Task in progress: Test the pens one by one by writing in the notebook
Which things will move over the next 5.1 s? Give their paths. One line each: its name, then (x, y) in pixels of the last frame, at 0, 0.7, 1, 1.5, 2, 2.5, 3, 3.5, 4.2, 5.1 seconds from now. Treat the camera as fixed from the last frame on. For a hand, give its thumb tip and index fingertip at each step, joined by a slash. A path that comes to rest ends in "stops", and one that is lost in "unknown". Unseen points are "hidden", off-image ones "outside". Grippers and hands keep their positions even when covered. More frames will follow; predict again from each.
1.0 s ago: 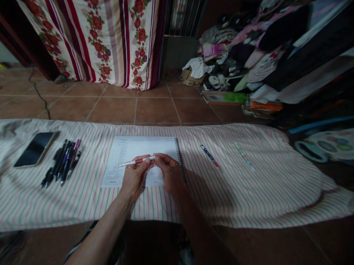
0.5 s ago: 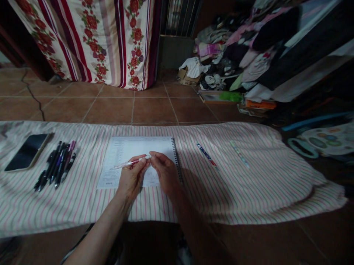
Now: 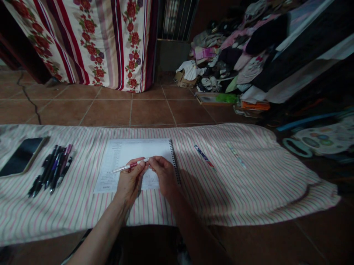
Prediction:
white and red pen: (132, 165) (130, 165) (131, 166) (135, 161) (146, 157) (147, 159) (144, 158) (147, 161) (142, 166) (143, 170)
left hand: (145, 162)/(142, 158) (143, 163)/(141, 159) (143, 163)/(142, 160) (145, 163)/(143, 155) (130, 161)/(137, 156) (133, 165)/(137, 159) (129, 164)/(136, 159) (139, 166)/(139, 163) (140, 170)/(140, 168) (144, 175)/(144, 170)
right hand: (150, 159)/(149, 162) (149, 159)/(148, 160) (150, 159)/(148, 159) (155, 156)/(154, 155) (165, 152)/(166, 152) (162, 151)/(164, 152) (163, 152)/(164, 153) (162, 152)/(162, 153) (156, 155)/(154, 155) (153, 158)/(154, 157)

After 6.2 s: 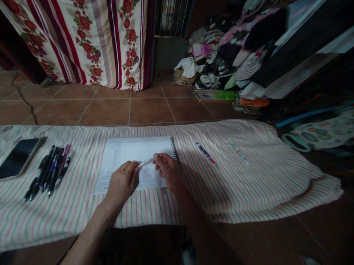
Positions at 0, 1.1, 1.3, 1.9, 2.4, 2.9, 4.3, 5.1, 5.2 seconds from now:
right hand: (154, 155)/(154, 159) (158, 158)/(155, 157) (158, 158)/(155, 156) (160, 156)/(158, 155) (173, 153)/(172, 151) (186, 158)/(182, 156) (160, 159)/(155, 154) (146, 165)/(144, 163) (147, 164)/(144, 162)

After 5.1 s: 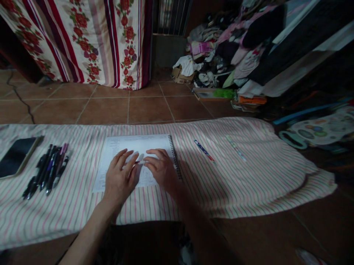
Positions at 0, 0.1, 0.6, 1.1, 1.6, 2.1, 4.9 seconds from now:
white and red pen: (139, 163) (139, 161) (131, 161) (127, 162) (130, 162) (130, 163) (127, 163)
left hand: (136, 166)/(139, 158) (136, 167)/(138, 162) (137, 164)/(138, 163) (130, 164)/(130, 164) (132, 163)/(133, 164) (132, 163)/(133, 163) (130, 164)/(131, 165)
right hand: (145, 163)/(142, 161) (145, 161)/(143, 160) (144, 160)/(141, 160) (148, 162)/(145, 156) (150, 161)/(147, 160) (151, 160)/(148, 160) unknown

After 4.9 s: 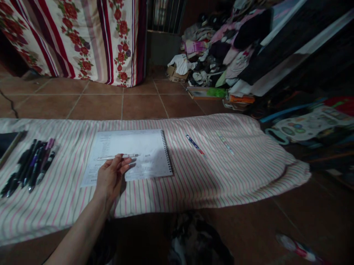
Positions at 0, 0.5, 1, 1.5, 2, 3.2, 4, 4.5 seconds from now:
white and red pen: (118, 156) (118, 156) (116, 156) (115, 156) (114, 155) (136, 160) (143, 160) (146, 156)
left hand: (122, 158)/(122, 159) (122, 157)/(121, 159) (119, 156)/(119, 157) (117, 156)/(119, 155) (116, 156)/(118, 154) (137, 153)/(141, 160) (140, 156)/(145, 165) (140, 157)/(142, 165)

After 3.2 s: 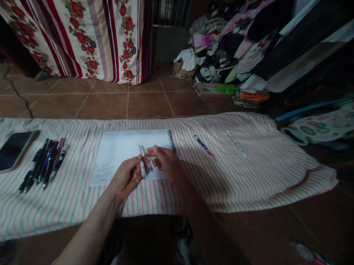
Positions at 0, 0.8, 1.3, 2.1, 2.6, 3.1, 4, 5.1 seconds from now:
white and red pen: (142, 161) (149, 162) (152, 157) (127, 147) (124, 149) (126, 151) (121, 152) (115, 152)
thin pen ink refill: hidden hidden hidden hidden hidden hidden (143, 151) (151, 148)
left hand: (144, 155)/(147, 162) (147, 158)/(152, 167) (147, 158)/(148, 167) (129, 151)/(129, 150) (130, 153)/(130, 151) (133, 155)/(133, 151) (130, 154)/(130, 152) (123, 154)/(121, 153)
right hand: (153, 145)/(146, 151) (152, 146)/(153, 151) (158, 143)/(160, 145) (152, 148)/(152, 150) (141, 155)/(142, 153) (146, 153)/(144, 154) (155, 150)/(153, 151) (165, 147)/(164, 148)

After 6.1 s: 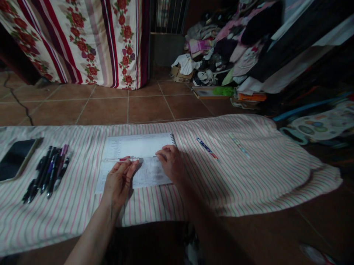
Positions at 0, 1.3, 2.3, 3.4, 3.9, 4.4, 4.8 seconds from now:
white and red pen: (121, 159) (132, 162) (123, 166) (134, 168) (140, 168) (144, 176) (141, 171)
left hand: (129, 163)/(128, 159) (137, 166)/(137, 163) (128, 166)/(128, 164) (138, 167)/(141, 164) (135, 170)/(139, 166) (142, 180)/(144, 172) (140, 178)/(140, 173)
right hand: (159, 155)/(156, 155) (147, 163)/(145, 162) (168, 150)/(166, 146) (151, 160)/(148, 160) (155, 161)/(152, 159) (156, 162)/(152, 159) (171, 151)/(168, 148)

